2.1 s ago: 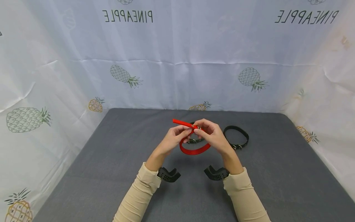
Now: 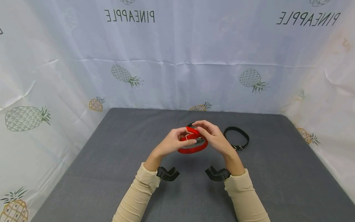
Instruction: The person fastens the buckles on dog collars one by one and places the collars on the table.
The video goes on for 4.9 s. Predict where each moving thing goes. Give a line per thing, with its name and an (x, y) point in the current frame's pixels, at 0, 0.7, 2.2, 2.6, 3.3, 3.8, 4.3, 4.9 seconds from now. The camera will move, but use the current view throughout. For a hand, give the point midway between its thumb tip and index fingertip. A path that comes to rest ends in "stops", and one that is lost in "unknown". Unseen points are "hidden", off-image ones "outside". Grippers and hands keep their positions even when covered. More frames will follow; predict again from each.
left hand: (195, 140) (195, 140) (194, 135) (192, 135) (192, 135) (193, 136) (194, 137) (192, 134)

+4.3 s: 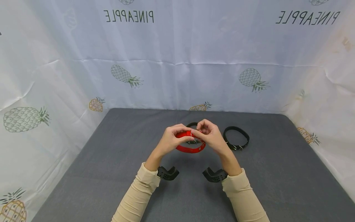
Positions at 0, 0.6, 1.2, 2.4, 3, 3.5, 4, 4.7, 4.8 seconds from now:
red dog collar: (190, 142) (188, 140) (188, 140) (186, 137) (184, 135) (185, 133) (184, 132) (174, 132) (171, 132)
left hand: (194, 137) (191, 134) (191, 134) (187, 129) (184, 126) (181, 123) (168, 117) stops
right hand: (195, 132) (195, 132) (195, 133) (196, 130) (197, 131) (197, 131) (194, 130) (174, 131) (172, 131)

